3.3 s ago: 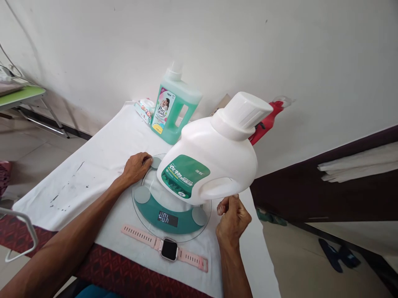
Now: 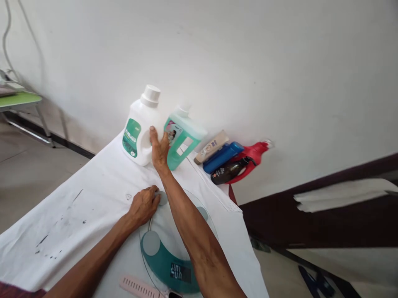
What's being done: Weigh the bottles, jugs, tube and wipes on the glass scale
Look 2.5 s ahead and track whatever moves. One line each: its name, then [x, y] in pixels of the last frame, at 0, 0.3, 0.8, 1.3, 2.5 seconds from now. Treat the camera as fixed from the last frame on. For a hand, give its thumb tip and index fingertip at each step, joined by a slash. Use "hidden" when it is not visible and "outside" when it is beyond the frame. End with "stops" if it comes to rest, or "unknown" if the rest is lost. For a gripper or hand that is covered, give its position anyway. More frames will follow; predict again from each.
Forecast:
dark pump bottle: [228, 171] [228, 171] [228, 171] hidden [202, 226]
left hand: [157, 195]/[158, 196] [159, 193]/[158, 195] [164, 193]/[160, 194] [165, 193]/[161, 195] [158, 195]/[158, 195]
right hand: [151, 128]/[153, 131] [203, 166]/[218, 160] [252, 168]/[260, 173] unknown

